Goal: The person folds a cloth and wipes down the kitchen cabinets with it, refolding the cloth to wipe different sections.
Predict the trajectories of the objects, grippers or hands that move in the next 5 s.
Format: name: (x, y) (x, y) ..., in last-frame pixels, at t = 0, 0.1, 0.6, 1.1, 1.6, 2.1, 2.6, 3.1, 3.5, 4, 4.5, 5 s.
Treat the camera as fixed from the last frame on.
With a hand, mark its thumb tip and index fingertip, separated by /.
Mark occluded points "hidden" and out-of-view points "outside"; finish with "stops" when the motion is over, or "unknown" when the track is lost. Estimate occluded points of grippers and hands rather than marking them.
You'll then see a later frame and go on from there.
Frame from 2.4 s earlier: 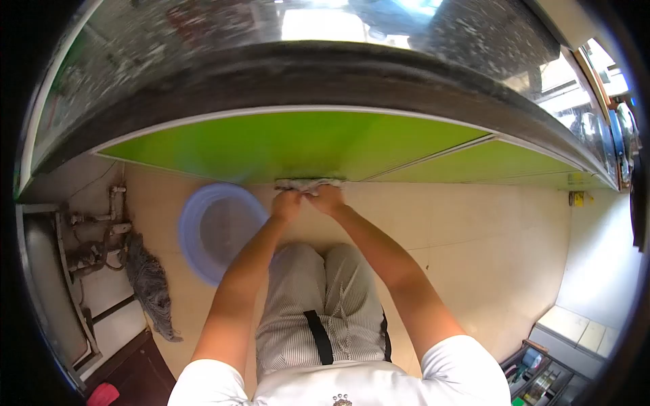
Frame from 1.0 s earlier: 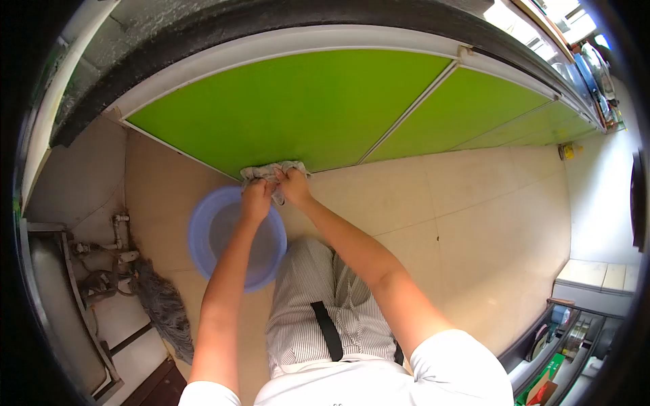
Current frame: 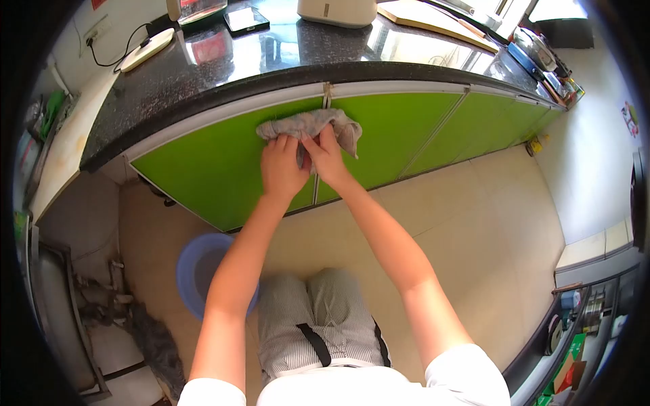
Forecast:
grey cleaning cloth: (310, 130) (310, 131) (312, 156) (325, 104) (176, 154) (171, 164) (159, 163) (313, 116) (263, 145) (167, 192) (305, 150) (221, 203)
left hand: (304, 157)/(298, 144) (306, 157)/(300, 144) (321, 185)/(306, 162) (322, 138)/(311, 107) (178, 170)/(167, 157) (155, 175)/(145, 164) (168, 187)/(150, 169) (307, 146)/(314, 126) (246, 169)/(252, 155) (192, 206)/(175, 189) (316, 181)/(310, 160) (230, 230)/(225, 216)
right hand: (303, 135)/(307, 125) (304, 139)/(307, 127) (306, 155)/(309, 153) (306, 101)/(320, 98) (148, 166)/(150, 156) (132, 183)/(129, 165) (130, 189)/(122, 176) (321, 109)/(324, 104) (249, 142)/(257, 137) (158, 203)/(158, 196) (314, 155)/(320, 151) (222, 216)/(221, 208)

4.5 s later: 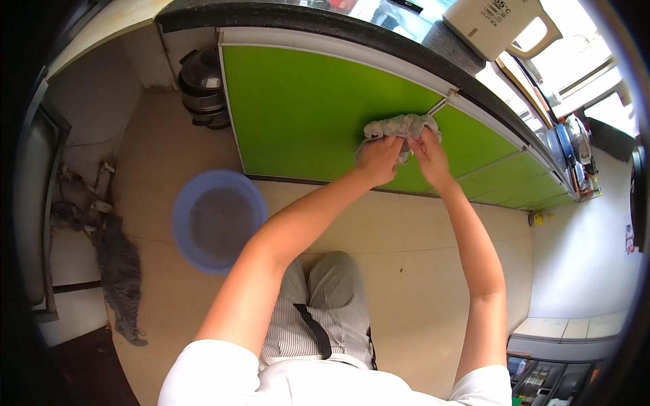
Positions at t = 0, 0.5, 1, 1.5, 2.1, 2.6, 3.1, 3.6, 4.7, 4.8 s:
grey cleaning cloth: (400, 132) (279, 143) (262, 162) (265, 174) (382, 185) (298, 180) (358, 152) (400, 208) (423, 199) (458, 176)
left hand: (393, 165)/(399, 143) (271, 175)/(272, 158) (226, 157)/(245, 154) (240, 159)/(253, 157) (362, 174)/(372, 176) (282, 173)/(293, 171) (329, 137)/(347, 130) (393, 173)/(413, 181) (368, 162)/(373, 136) (371, 134)/(386, 107)
right hand: (411, 141)/(416, 140) (279, 157)/(281, 148) (273, 178)/(263, 164) (382, 277)/(387, 265) (404, 200)/(396, 201) (380, 234)/(373, 234) (384, 209)/(377, 207) (397, 268)/(384, 253) (432, 214)/(421, 194) (446, 179)/(439, 164)

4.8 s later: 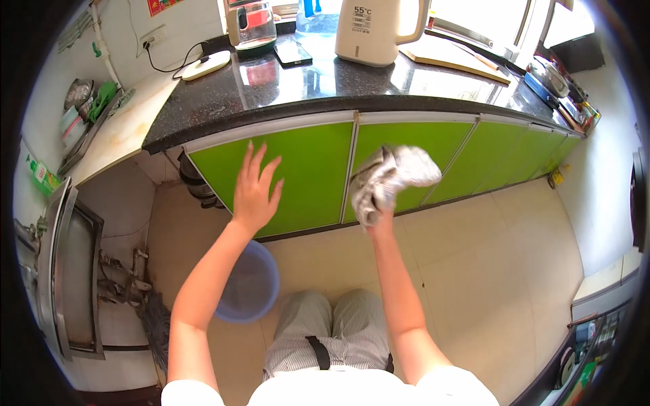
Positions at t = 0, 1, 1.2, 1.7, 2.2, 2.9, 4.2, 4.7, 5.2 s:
grey cleaning cloth: (389, 180) (312, 144) (267, 184) (265, 177) (305, 188) (227, 197) (398, 136) (351, 139) (354, 147)
left hand: (280, 181)/(279, 160) (260, 120)/(267, 100) (258, 120)/(266, 100) (259, 121)/(266, 102) (258, 121)/(266, 102) (259, 125)/(262, 102) (386, 148)/(379, 149) (344, 143)/(320, 143) (338, 145)/(308, 150)
right hand: (375, 187)/(370, 177) (289, 159)/(308, 132) (268, 201)/(247, 191) (252, 203)/(235, 196) (316, 200)/(297, 198) (241, 208)/(236, 196) (401, 161)/(385, 154) (356, 153)/(345, 145) (377, 149)/(376, 158)

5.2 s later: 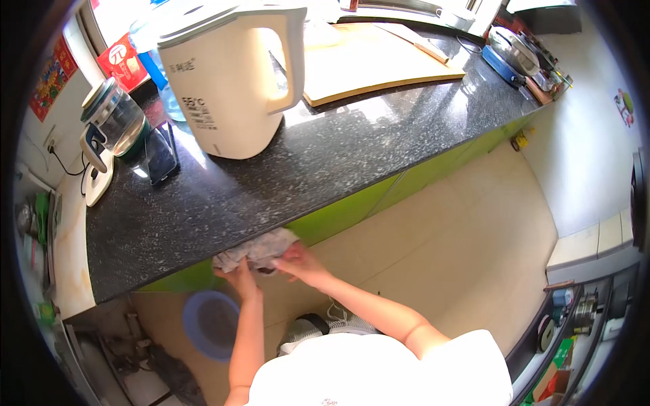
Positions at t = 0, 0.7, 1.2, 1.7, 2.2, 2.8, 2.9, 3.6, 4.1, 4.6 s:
grey cleaning cloth: (256, 251) (252, 253) (335, 215) (405, 183) (274, 244) (395, 187) (397, 186) (254, 255) (375, 196) (333, 216)
left hand: (240, 253)/(217, 257) (239, 252)/(230, 247) (327, 219)/(296, 215) (395, 182)/(384, 182) (254, 245)/(244, 241) (385, 193)/(379, 188) (389, 190)/(385, 186) (231, 261)/(234, 262) (358, 207)/(354, 203) (297, 228)/(297, 222)
right hand: (276, 261)/(282, 255) (262, 245)/(257, 245) (352, 206)/(348, 198) (418, 172)/(415, 171) (282, 234)/(285, 237) (410, 173)/(412, 174) (412, 173)/(413, 173) (254, 249)/(258, 242) (391, 183)/(392, 182) (341, 205)/(340, 200)

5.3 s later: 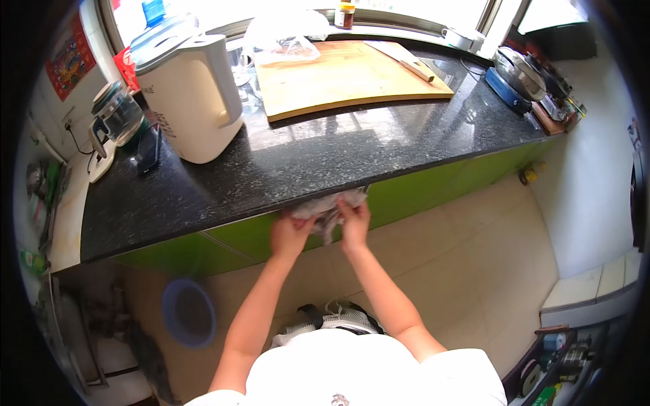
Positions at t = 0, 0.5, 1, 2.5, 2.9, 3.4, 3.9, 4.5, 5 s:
grey cleaning cloth: (327, 211) (288, 224) (225, 242) (334, 214) (281, 226) (250, 237) (351, 207) (229, 242) (349, 210)
left hand: (309, 216)/(300, 213) (263, 227)/(263, 226) (205, 245)/(205, 246) (312, 214)/(316, 218) (260, 229)/(266, 231) (228, 232)/(234, 239) (334, 208)/(339, 211) (210, 240)/(218, 243) (326, 213)/(333, 213)
right hand: (341, 198)/(344, 194) (299, 208)/(301, 203) (233, 228)/(237, 225) (350, 192)/(354, 192) (292, 208)/(293, 204) (260, 218)/(262, 213) (368, 188)/(370, 184) (236, 224)/(239, 223) (364, 194)/(371, 191)

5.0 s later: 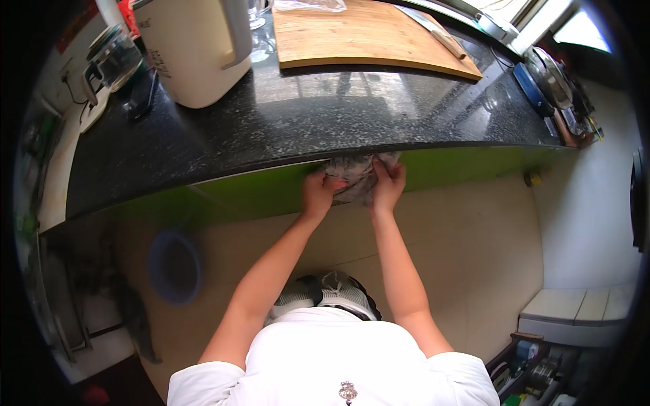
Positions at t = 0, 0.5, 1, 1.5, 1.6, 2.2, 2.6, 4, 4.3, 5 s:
grey cleaning cloth: (356, 177) (251, 198) (296, 194) (323, 191) (295, 197) (277, 199) (339, 189) (324, 209) (297, 213) (346, 223)
left hand: (331, 176)/(338, 178) (231, 205)/(234, 202) (269, 197)/(275, 195) (297, 193)/(303, 191) (268, 199)/(274, 198) (255, 200)/(251, 203) (315, 188)/(316, 193) (297, 207)/(297, 219) (263, 211)/(260, 227) (315, 251)/(315, 243)
right hand: (375, 162)/(383, 160) (262, 188)/(272, 173) (323, 184)/(321, 182) (341, 181)/(345, 183) (309, 184)/(312, 187) (305, 188)/(306, 179) (368, 182)/(372, 175) (347, 200)/(350, 196) (331, 196)/(336, 191) (373, 192)/(380, 193)

